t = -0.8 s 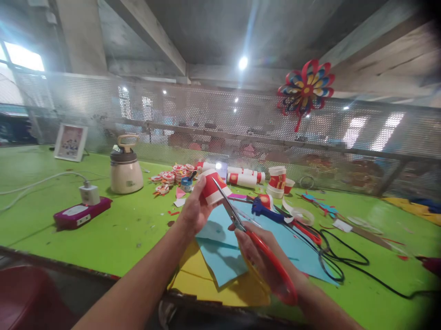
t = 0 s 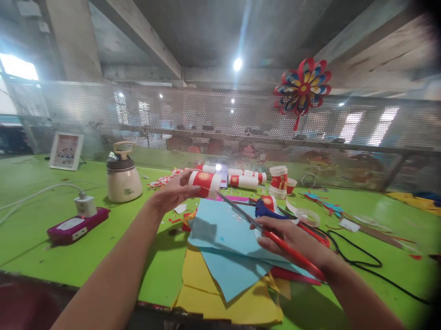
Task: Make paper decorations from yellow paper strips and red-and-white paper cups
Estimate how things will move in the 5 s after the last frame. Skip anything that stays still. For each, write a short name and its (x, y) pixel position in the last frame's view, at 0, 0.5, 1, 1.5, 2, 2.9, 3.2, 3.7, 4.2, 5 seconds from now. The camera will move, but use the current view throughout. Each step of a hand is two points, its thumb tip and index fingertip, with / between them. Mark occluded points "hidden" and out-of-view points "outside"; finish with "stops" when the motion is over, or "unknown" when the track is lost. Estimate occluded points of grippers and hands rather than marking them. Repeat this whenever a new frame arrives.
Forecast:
red-handled scissors: (263, 230) (253, 234) (250, 232) (254, 230) (254, 230) (256, 230) (257, 231) (257, 231) (257, 234) (256, 236)
red-and-white paper cup: (205, 184) (208, 182) (222, 189) (219, 186) (225, 186) (227, 181) (228, 180) (228, 181) (228, 181) (229, 186)
left hand: (201, 189)/(206, 172) (209, 189)/(204, 174) (221, 196)/(217, 180) (218, 194)/(213, 177) (224, 195)/(220, 179) (219, 186)/(221, 171) (221, 187)/(222, 171) (222, 188)/(222, 172) (221, 189)/(222, 174) (219, 186)/(219, 175)
right hand: (257, 241)/(250, 230) (241, 241)/(243, 226) (241, 239)/(247, 223) (244, 235)/(251, 224) (249, 231)/(252, 218) (261, 235)/(249, 216) (263, 235)/(251, 210) (262, 235)/(249, 215) (261, 237)/(245, 220) (257, 238)/(238, 226)

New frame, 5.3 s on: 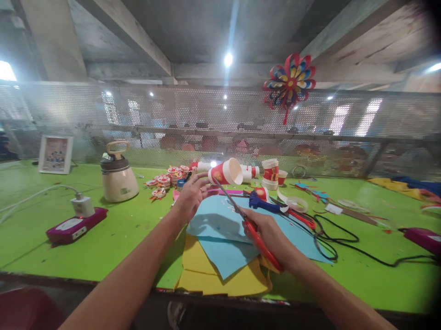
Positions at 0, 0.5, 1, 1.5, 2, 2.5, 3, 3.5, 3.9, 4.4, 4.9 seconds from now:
left hand: (211, 180)/(211, 175) (202, 175)/(209, 166) (210, 180)/(213, 170) (214, 181)/(216, 171) (214, 181)/(215, 170) (214, 184)/(214, 170) (215, 183)/(213, 169) (217, 187)/(216, 170) (213, 180)/(216, 174) (214, 184)/(216, 178) (214, 186)/(215, 177)
right hand: (247, 224)/(231, 216) (241, 231)/(231, 225) (244, 229)/(232, 217) (249, 225)/(231, 210) (246, 226)/(232, 220) (246, 224)/(235, 220) (248, 225)/(233, 214) stops

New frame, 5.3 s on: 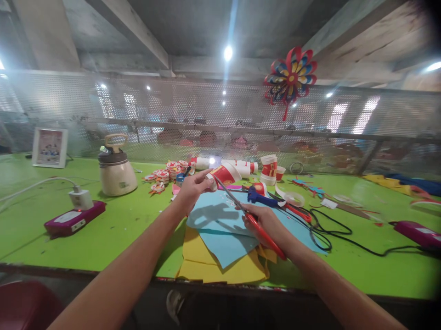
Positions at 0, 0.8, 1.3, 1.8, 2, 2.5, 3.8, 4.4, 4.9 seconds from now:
left hand: (216, 182)/(216, 170) (215, 180)/(216, 174) (217, 180)/(218, 172) (212, 177)/(217, 179) (213, 179)/(215, 178) (214, 178)/(217, 178) (214, 180)/(212, 176) stops
right hand: (244, 219)/(236, 220) (246, 219)/(233, 214) stops

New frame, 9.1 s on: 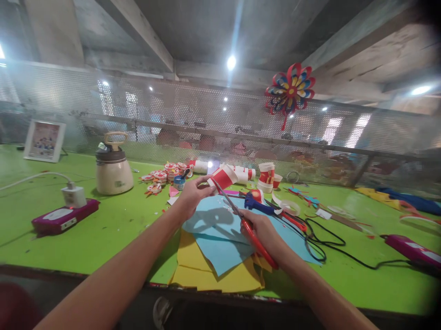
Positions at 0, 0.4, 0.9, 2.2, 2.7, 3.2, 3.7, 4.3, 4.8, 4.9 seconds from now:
red-handled scissors: (243, 221) (244, 223) (243, 221) (243, 222) (243, 221) (242, 222) (246, 220) (245, 219) (251, 218) (250, 215)
red-and-white paper cup: (223, 178) (222, 176) (222, 177) (221, 178) (222, 178) (222, 204) (220, 203) (219, 203) (223, 202) (223, 202)
right hand: (244, 225)/(231, 217) (244, 228)/(231, 218) (242, 226)/(229, 213) (245, 225)/(232, 219) (244, 225)/(230, 211) (245, 223)/(233, 219) (247, 223)/(235, 214) (245, 223)/(234, 214) (249, 221)/(238, 210) (249, 220)/(240, 208)

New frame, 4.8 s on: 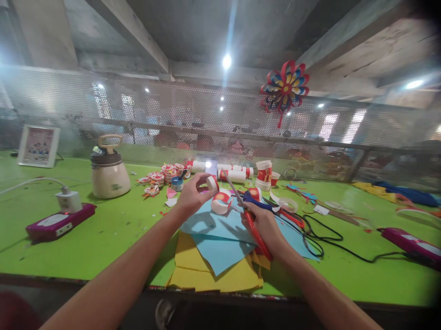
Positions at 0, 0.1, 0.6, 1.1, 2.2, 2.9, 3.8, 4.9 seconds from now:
red-handled scissors: (248, 216) (248, 213) (245, 214) (244, 216) (241, 219) (242, 220) stops
white paper cup base: (212, 184) (211, 183) (206, 180) (204, 179) (209, 175) (211, 180) stops
left hand: (218, 192)/(213, 178) (216, 190)/(211, 177) (209, 181)/(207, 171) (207, 177)/(205, 166) (214, 183)/(210, 168) (215, 186)/(211, 172) (211, 180)/(210, 170) (212, 181)/(212, 175)
right hand: (247, 219)/(236, 209) (246, 218)/(237, 207) (242, 218)/(234, 207) (231, 216)/(233, 213) (229, 222)/(227, 207) (231, 219)/(228, 215) (230, 221)/(229, 217) (231, 219)/(230, 221)

